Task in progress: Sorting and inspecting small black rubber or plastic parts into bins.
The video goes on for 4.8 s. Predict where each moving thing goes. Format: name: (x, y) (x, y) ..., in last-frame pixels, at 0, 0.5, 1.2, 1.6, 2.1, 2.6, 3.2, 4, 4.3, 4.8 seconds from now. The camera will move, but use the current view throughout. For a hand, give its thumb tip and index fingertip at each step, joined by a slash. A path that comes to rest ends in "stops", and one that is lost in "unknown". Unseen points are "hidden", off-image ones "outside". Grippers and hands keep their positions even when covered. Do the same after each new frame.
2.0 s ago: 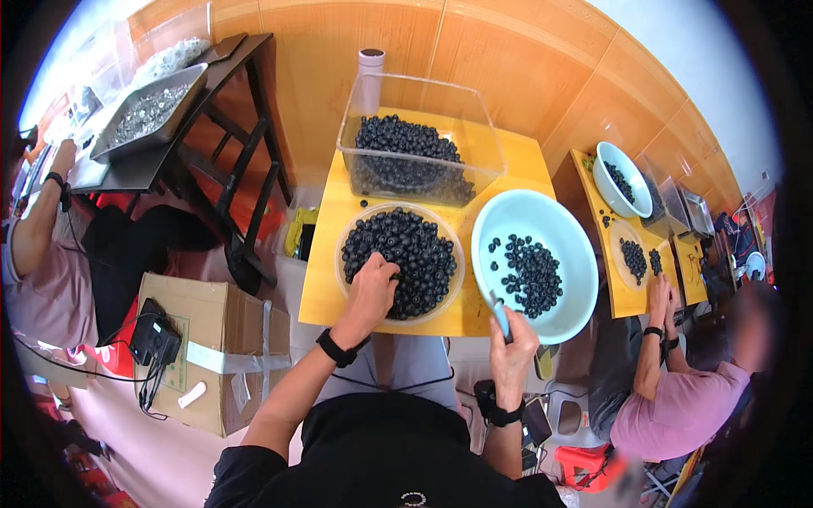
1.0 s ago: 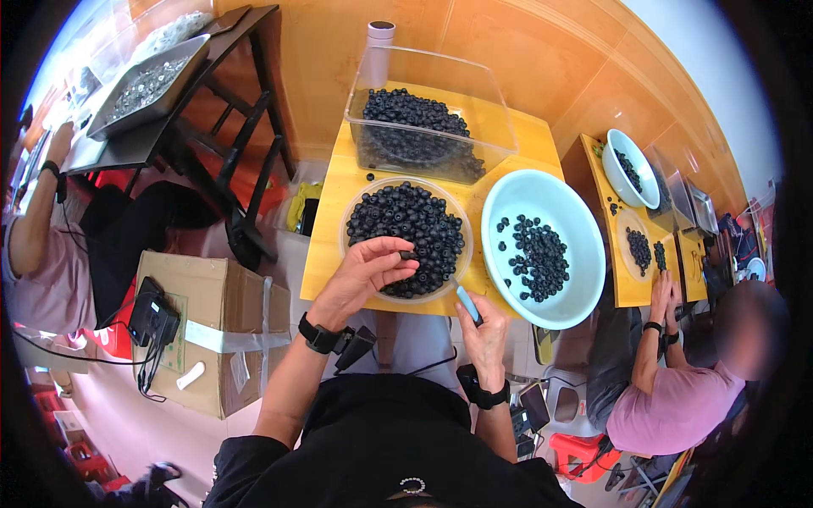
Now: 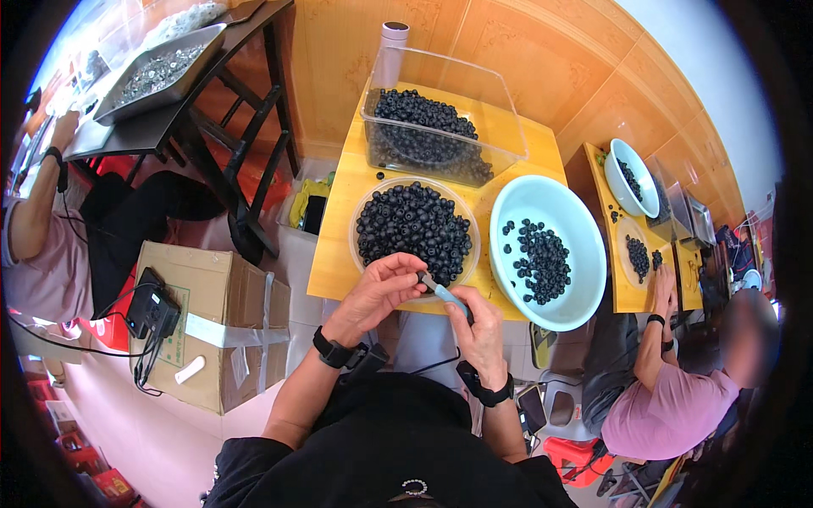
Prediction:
small knife with light blue handle: (446, 295) (436, 294) (466, 283) (436, 292) (451, 300) (548, 290) (446, 291) (453, 296) (462, 295) hidden
small black round part: (423, 276) (423, 280) (411, 288) (419, 299) (435, 308) (539, 285) hidden hidden hidden hidden
left hand: (411, 275)/(419, 267) (412, 280)/(416, 270) (402, 288)/(401, 281) (411, 300)/(409, 292) (425, 309)/(424, 303) (402, 232)/(400, 204) (412, 292)/(427, 256) (421, 253)/(426, 237) (442, 197)/(451, 178) (343, 40)/(514, 89)
right hand: (447, 303)/(454, 293) (441, 304)/(446, 293) (472, 292)/(473, 286) (419, 302)/(422, 292) (427, 316)/(431, 300) (530, 291)/(544, 276) (437, 296)/(450, 275) (446, 299)/(458, 280) (452, 295)/(460, 280) (446, 307)/(452, 294)

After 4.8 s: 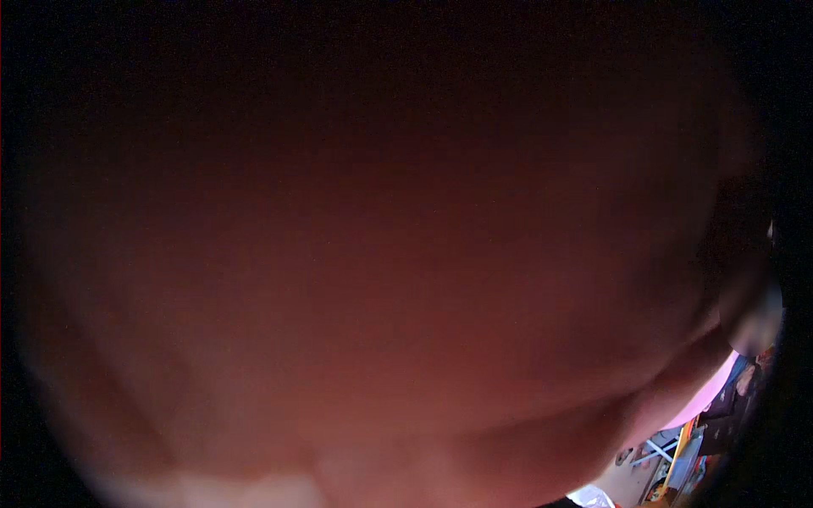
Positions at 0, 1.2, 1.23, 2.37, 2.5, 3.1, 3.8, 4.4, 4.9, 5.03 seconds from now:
small knife with light blue handle: hidden (420, 317) (418, 315) (395, 317) (394, 319) (400, 320) (430, 297) (402, 326) (492, 282) (531, 264)
small black round part: hidden hidden hidden (384, 305) (384, 306) (385, 308) (372, 319) (383, 343) (472, 282) hidden
left hand: (156, 97)/(403, 76) (360, 281)/(362, 272) (360, 281)/(363, 273) (372, 305)/(381, 295) (371, 305)/(378, 295) (373, 306)/(379, 299) (362, 318)/(366, 311) (375, 342)/(377, 326) (359, 307)/(357, 303) (338, 291)/(337, 285)
right hand: (410, 315)/(415, 301) (409, 320)/(410, 310) (410, 320)/(410, 310) (403, 329)/(402, 309) (403, 331)/(401, 309) (406, 332)/(404, 309) (434, 307)/(432, 294) (383, 346)/(380, 330) (467, 294)/(471, 280) (506, 275)/(519, 255)

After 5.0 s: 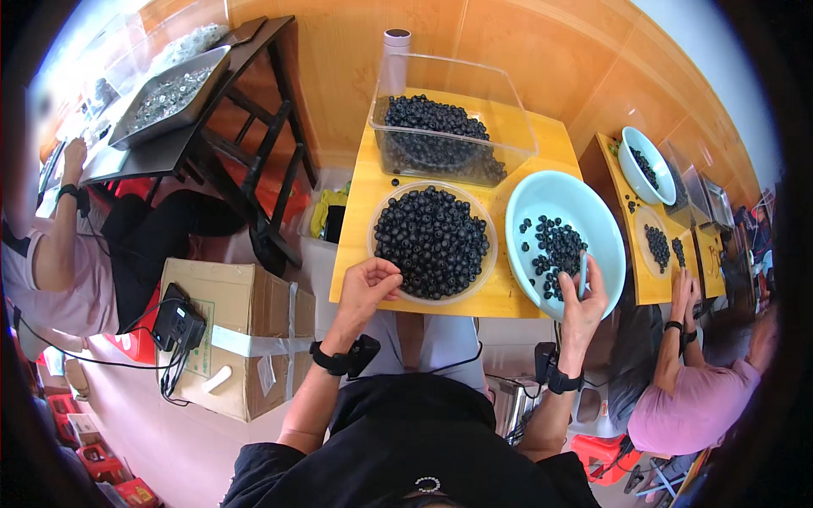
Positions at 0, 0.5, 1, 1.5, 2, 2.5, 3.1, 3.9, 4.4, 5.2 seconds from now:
small knife with light blue handle: (583, 269) (506, 292) (485, 303) (464, 303) (435, 298) (436, 298) (433, 297) (454, 312) (580, 275) hidden
small black round part: hidden hidden (416, 266) (413, 279) (418, 285) (416, 286) (413, 290) (440, 312) hidden hidden
left hand: (401, 278)/(401, 273) (407, 271)/(405, 260) (413, 272)/(412, 263) (409, 284)/(411, 269) (409, 285)/(412, 274) (407, 288)/(408, 279) (402, 289)/(401, 284) (426, 308)/(429, 304) (81, 268)/(309, 103) unknown
right hand: (560, 278)/(573, 260) (496, 298)/(501, 286) (478, 309)/(480, 298) (460, 311)/(460, 296) (438, 308)/(438, 292) (438, 307)/(438, 291) (436, 305)/(435, 289) (441, 320)/(445, 305) (564, 284)/(579, 264) (553, 288)/(557, 277)

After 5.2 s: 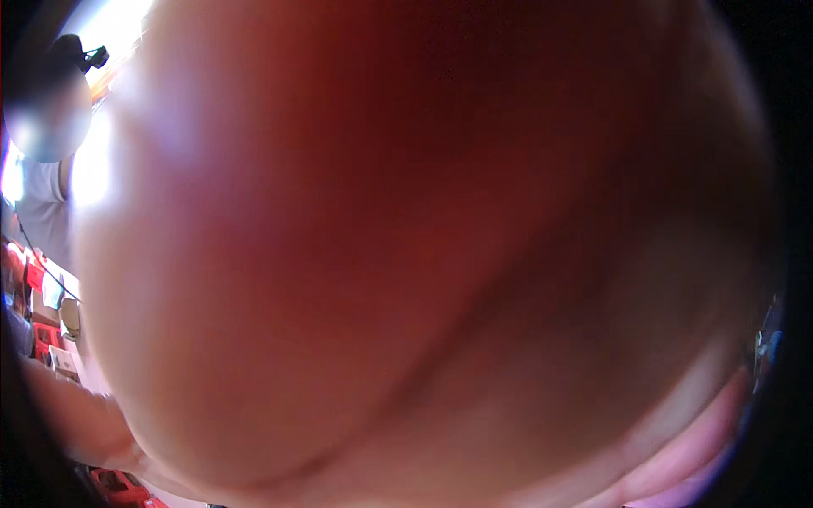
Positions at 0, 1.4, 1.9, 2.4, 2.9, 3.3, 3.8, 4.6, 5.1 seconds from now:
small knife with light blue handle: hidden (555, 359) (490, 329) (477, 330) (475, 335) (483, 315) (488, 345) (597, 341) (548, 356)
small black round part: hidden hidden (462, 304) (467, 317) (464, 322) (447, 338) (466, 338) hidden hidden
right hand: (570, 350)/(575, 339) (547, 359)/(554, 348) (493, 339)/(495, 326) (483, 340)/(485, 326) (480, 344)/(482, 329) (486, 330)/(490, 318) (466, 352)/(472, 333) (577, 345)/(591, 332) (539, 357)/(546, 346)

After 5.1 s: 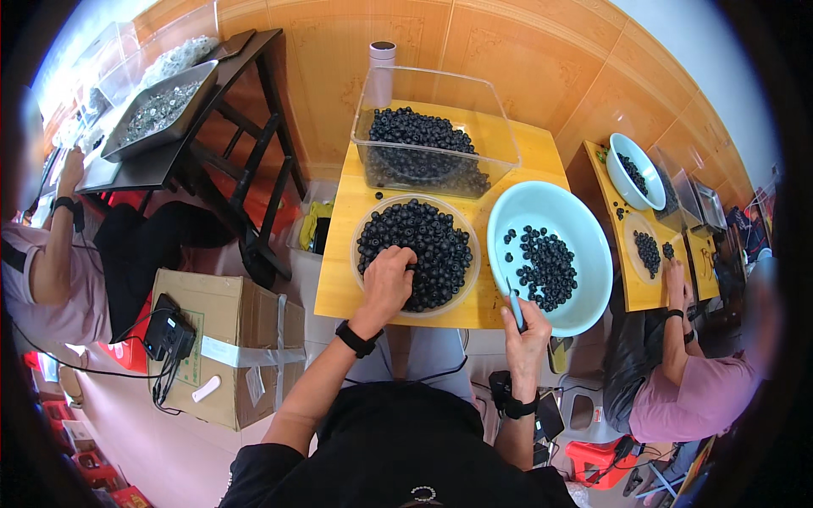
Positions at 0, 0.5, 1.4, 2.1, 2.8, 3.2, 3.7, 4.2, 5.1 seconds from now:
small knife with light blue handle: (516, 309) (469, 314) (431, 309) (450, 300) (554, 284) (531, 297) (513, 303) (436, 305) (425, 305)
small black round part: hidden (414, 286) (415, 297) (414, 306) hidden hidden hidden hidden hidden
small black round part: hidden hidden hidden hidden hidden hidden (414, 275) (407, 288) (408, 294)
left hand: (408, 271)/(410, 262) (407, 287)/(411, 275) (405, 298)/(408, 290) (403, 303)/(402, 296) (417, 278)/(412, 271) (423, 282)/(423, 271) (413, 281)/(409, 270) (399, 292)/(403, 278) (397, 295)/(401, 287)
right hand: (507, 311)/(511, 299) (461, 317)/(461, 305) (436, 318)/(438, 303) (438, 306)/(441, 291) (541, 289)/(555, 272) (524, 302)/(531, 289) (506, 305)/(511, 293) (437, 312)/(438, 299) (427, 314)/(429, 301)

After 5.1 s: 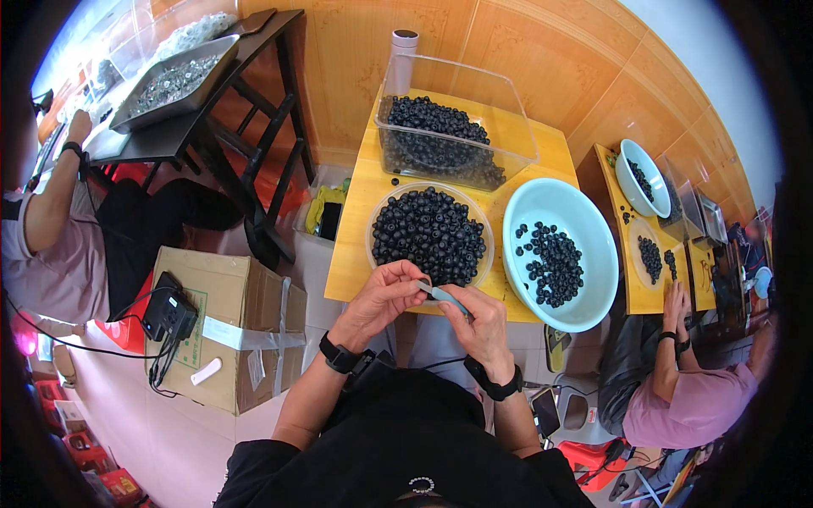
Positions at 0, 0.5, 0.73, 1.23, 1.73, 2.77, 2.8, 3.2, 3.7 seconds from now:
small knife with light blue handle: (441, 295) (458, 295) (446, 311) (551, 293) (499, 297) (446, 296) (446, 295) (441, 295) (467, 290)
small black round part: hidden hidden hidden hidden hidden (432, 284) (432, 284) (427, 287) (415, 298)
left hand: (413, 282)/(417, 275) (417, 295)/(417, 286) (429, 307)/(429, 297) (440, 252)/(436, 241) (440, 256)/(442, 249) (422, 283)/(426, 274) (422, 284)/(426, 275) (417, 285)/(418, 279) (408, 296)/(410, 288)
right hand: (443, 303)/(445, 290) (443, 307)/(448, 286) (442, 315)/(442, 299) (542, 296)/(554, 281) (493, 302)/(497, 286) (451, 305)/(450, 290) (451, 305)/(450, 290) (447, 304)/(446, 289) (471, 297)/(471, 290)

